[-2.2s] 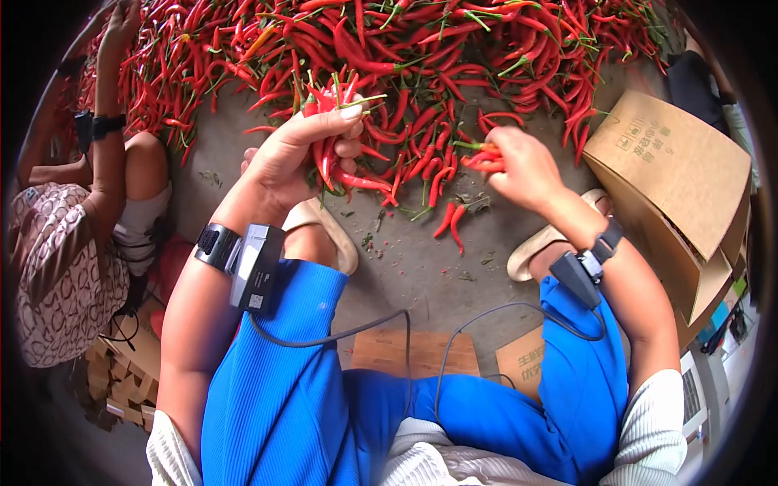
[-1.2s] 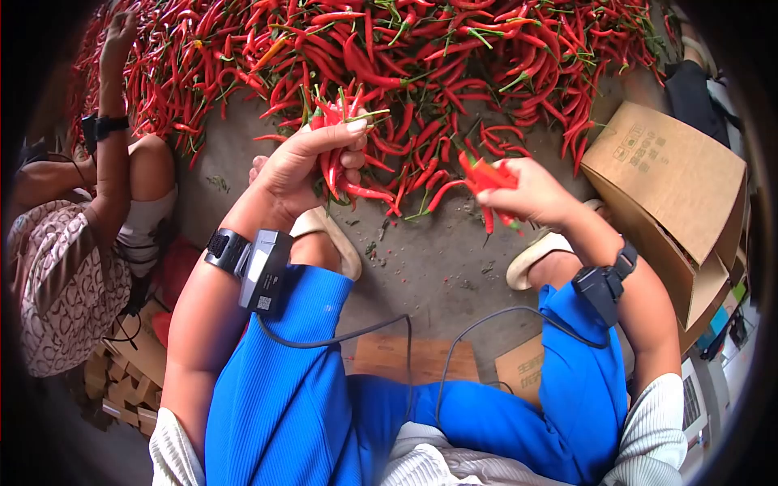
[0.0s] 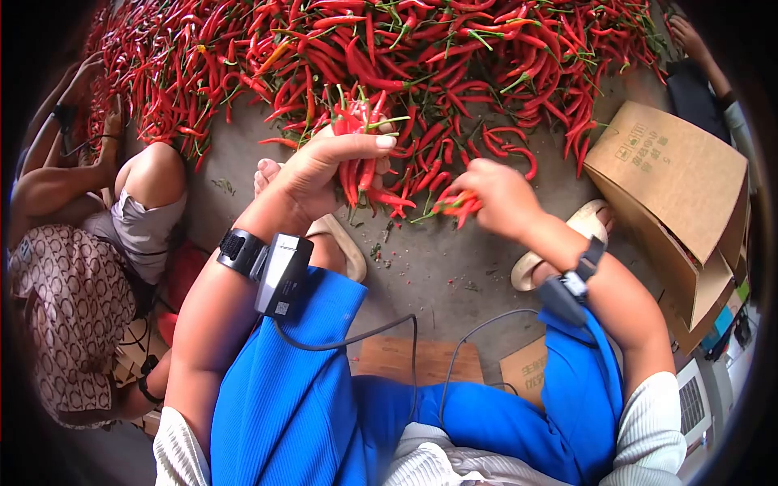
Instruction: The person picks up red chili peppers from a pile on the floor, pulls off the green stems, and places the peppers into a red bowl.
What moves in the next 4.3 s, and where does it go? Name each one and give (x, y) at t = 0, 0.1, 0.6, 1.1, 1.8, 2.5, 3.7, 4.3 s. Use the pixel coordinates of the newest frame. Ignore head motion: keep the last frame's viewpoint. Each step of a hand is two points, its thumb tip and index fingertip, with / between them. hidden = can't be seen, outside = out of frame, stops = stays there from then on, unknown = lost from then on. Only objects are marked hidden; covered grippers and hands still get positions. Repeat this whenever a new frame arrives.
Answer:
large bunch of red chili peppers: (359, 143) (359, 142) (349, 146) (358, 145) (359, 144) (360, 145) (393, 153) (372, 149)
handful of red chili peppers: (462, 204) (439, 216) (491, 169) (461, 164) (522, 176) (490, 171) hidden hidden
left hand: (391, 141)/(389, 133) (388, 136)/(389, 128) (373, 137)/(381, 128) (383, 136)/(390, 128) (386, 134)/(391, 128) (383, 138)/(389, 127) (416, 165)/(422, 148) (398, 145)/(397, 137)
right hand: (475, 205)/(459, 190) (454, 207)/(448, 202) (474, 177)/(484, 163) (474, 171)/(478, 164) (504, 166)/(491, 164) (475, 182)/(484, 176) unknown

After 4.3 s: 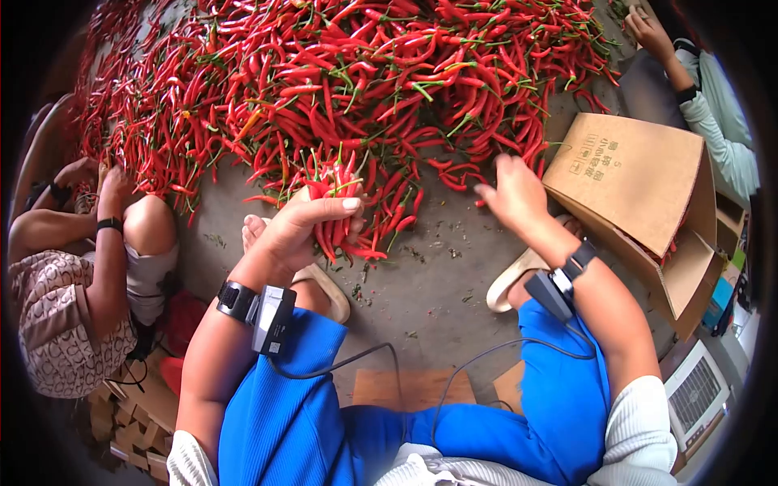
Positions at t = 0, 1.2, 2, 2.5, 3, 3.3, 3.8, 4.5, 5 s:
large bunch of red chili peppers: (333, 207) (335, 210) (328, 212) (330, 206) (284, 205) (284, 211) (275, 203) (263, 202) (263, 209)
handful of red and orange chili peppers: hidden hidden hidden hidden hidden hidden hidden (378, 222) (435, 190)
green chili pepper: hidden hidden (317, 259) (320, 277) (345, 278) (358, 202) (246, 186) (235, 187) (238, 196)
left hand: (353, 202)/(354, 193) (356, 217)/(357, 198) (339, 211)/(353, 202) (316, 177)/(354, 170) (268, 190)/(294, 168) (275, 200)/(299, 176) (271, 186)/(286, 181) (256, 191)/(274, 179) (258, 199)/(282, 179)
right hand: (483, 185)/(500, 170) (460, 176)/(465, 163) (475, 179)/(476, 170) (349, 221)/(348, 194) (360, 273)/(361, 272) (376, 216)/(383, 209) (356, 216)/(351, 207) (388, 219)/(379, 209) (429, 203)/(431, 189)

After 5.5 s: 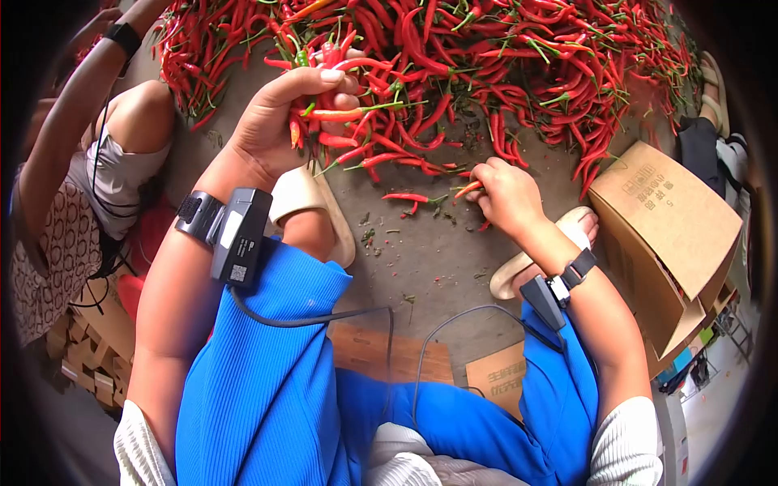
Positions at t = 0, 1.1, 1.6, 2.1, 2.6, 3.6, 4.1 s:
large bunch of red chili peppers: (326, 91) (400, 107) (356, 96) (353, 101) (345, 102) (371, 134) (334, 98)
handful of red and orange chili peppers: (474, 191) (509, 82) (479, 180) (446, 184) (507, 196) (508, 206) (473, 141)
green chili pepper: (301, 57) (405, 80) (345, 67) (346, 75) (342, 82) (373, 118) (331, 76)
left hand: (328, 72)/(367, 60) (440, 104)/(441, 108) (376, 89)/(392, 92) (381, 96)/(391, 82) (381, 101)/(378, 97) (382, 156)/(410, 117) (345, 108)/(380, 70)
right hand: (475, 195)/(481, 180) (455, 80)/(453, 85) (480, 184)/(481, 170) (468, 180)/(463, 171) (485, 207)/(477, 195) (471, 186)/(476, 170) (481, 137)/(481, 126)

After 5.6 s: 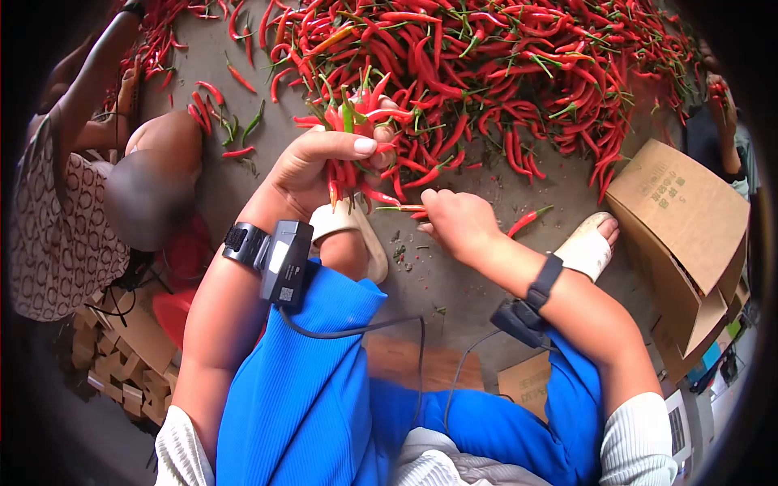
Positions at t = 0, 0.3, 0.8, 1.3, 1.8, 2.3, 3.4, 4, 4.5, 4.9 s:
large bunch of red chili peppers: (350, 140) (344, 140) (353, 135) (374, 131) (383, 134) (380, 131) (356, 136) (373, 134) (376, 135) (367, 131)
handful of red and orange chili peppers: (417, 211) (410, 219) (448, 252) (508, 219) (569, 203) hidden hidden hidden hidden hidden
handful of red chili peppers: hidden hidden hidden hidden hidden hidden (552, 171) (570, 181) (528, 183) (540, 174)
green chili pepper: (348, 118) (343, 116) (343, 116) (369, 113) (378, 114) (376, 109) (350, 115) (367, 112) (370, 113) (363, 113)
red chili pepper with green stem: (524, 222) (524, 222) (524, 222) (511, 216) (577, 196) hidden hidden hidden hidden hidden
left hand: (365, 144)/(392, 107) (358, 143)/(390, 104) (358, 143)/(387, 104) (390, 139)/(410, 99) (394, 141)/(419, 105) (393, 139)/(419, 102) (368, 141)/(399, 106) (383, 138)/(411, 104) (394, 140)/(410, 103) (381, 140)/(410, 106)
right hand: (431, 219)/(439, 211) (430, 215)/(433, 210) (473, 254)/(477, 250) (530, 226)/(530, 214) (567, 206)/(546, 196) unknown

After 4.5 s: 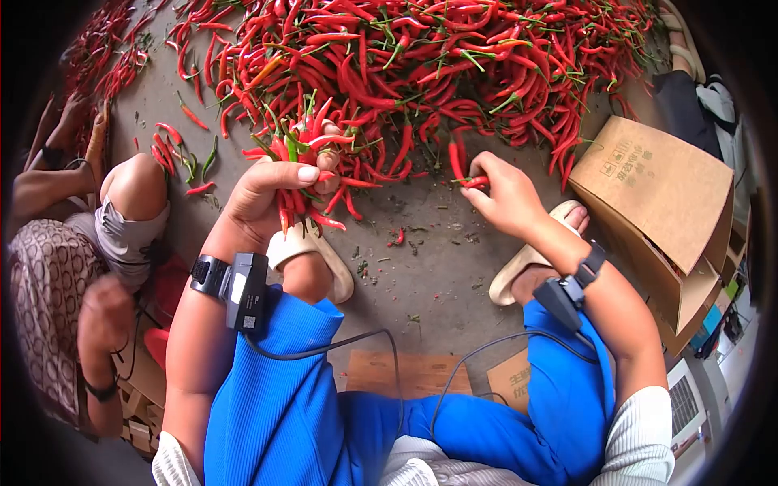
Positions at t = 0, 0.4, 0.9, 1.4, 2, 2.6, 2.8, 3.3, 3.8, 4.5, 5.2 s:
large bunch of red chili peppers: (300, 168) (290, 166) (292, 166) (262, 172) (243, 180) (235, 185) (231, 184) (226, 185) (227, 181) (249, 176) (269, 170)
handful of red chili peppers: (478, 182) (489, 172) (457, 150) (462, 135) (444, 131) (432, 148) (428, 153) (395, 172) (385, 102) (442, 136) (507, 147)
green chili pepper: (292, 148) (286, 149) (287, 147) (261, 153) (243, 161) (235, 164) (232, 163) (228, 165) (230, 161) (249, 154) (264, 151)
left hand: (313, 172)/(333, 129) (301, 174)/(333, 131) (301, 173)/(333, 129) (273, 178)/(306, 134) (258, 185)/(283, 135) (250, 188)/(274, 137) (245, 188)/(271, 138) (242, 187)/(266, 138) (239, 186)/(271, 139) (266, 179)/(291, 132) (280, 176)/(310, 130)
right hand: (470, 192)/(477, 175) (493, 184)/(495, 174) (443, 160)/(468, 153) (440, 138)/(453, 129) (416, 136)/(435, 130) (414, 144)/(425, 131) (410, 148)/(419, 138) (409, 157)/(398, 149) (382, 107)/(380, 95) (475, 126)/(390, 100) (545, 87)/(435, 96)

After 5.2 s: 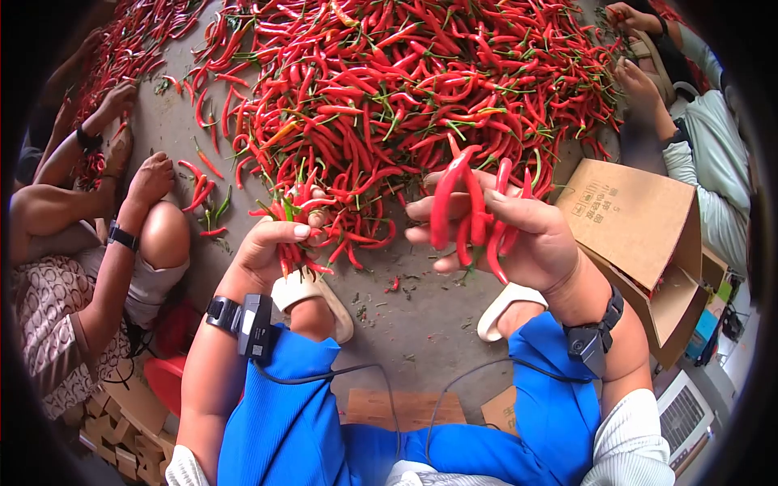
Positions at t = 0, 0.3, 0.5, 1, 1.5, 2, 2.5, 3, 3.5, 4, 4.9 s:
large bunch of red chili peppers: (295, 226) (294, 226) (287, 221) (244, 219) (197, 194) (166, 368) (201, 399) (199, 385) (251, 380) stops
handful of red chili peppers: (477, 213) (560, 196) (739, 246) hidden hidden hidden hidden hidden hidden hidden hidden
red plastic bowl: (165, 383) (165, 383) (165, 383) (165, 383) (165, 383) (165, 383) (165, 383) (201, 401) (243, 384) stops
green chili pepper: (288, 209) (288, 209) (281, 205) (239, 194) (197, 179) hidden hidden hidden hidden hidden hidden
left hand: (303, 231)/(324, 193) (304, 231)/(324, 192) (297, 228)/(313, 185) (258, 216)/(270, 186) (213, 184)/(218, 162) (153, 348)/(152, 347) (189, 403)/(203, 395) (228, 373)/(222, 370) (235, 345)/(235, 342) (358, 260)/(360, 255) (300, 331)/(285, 334)
right hand: (501, 169)/(425, 175) (570, 166)/(519, 157) (743, 238)/(742, 219) (459, 198)/(444, 165) (368, 241)/(348, 229) (362, 252)/(333, 231) (375, 232)/(360, 222) (375, 266)/(345, 265) (395, 223)/(382, 205) (447, 229)/(435, 220) (391, 249)/(375, 247)

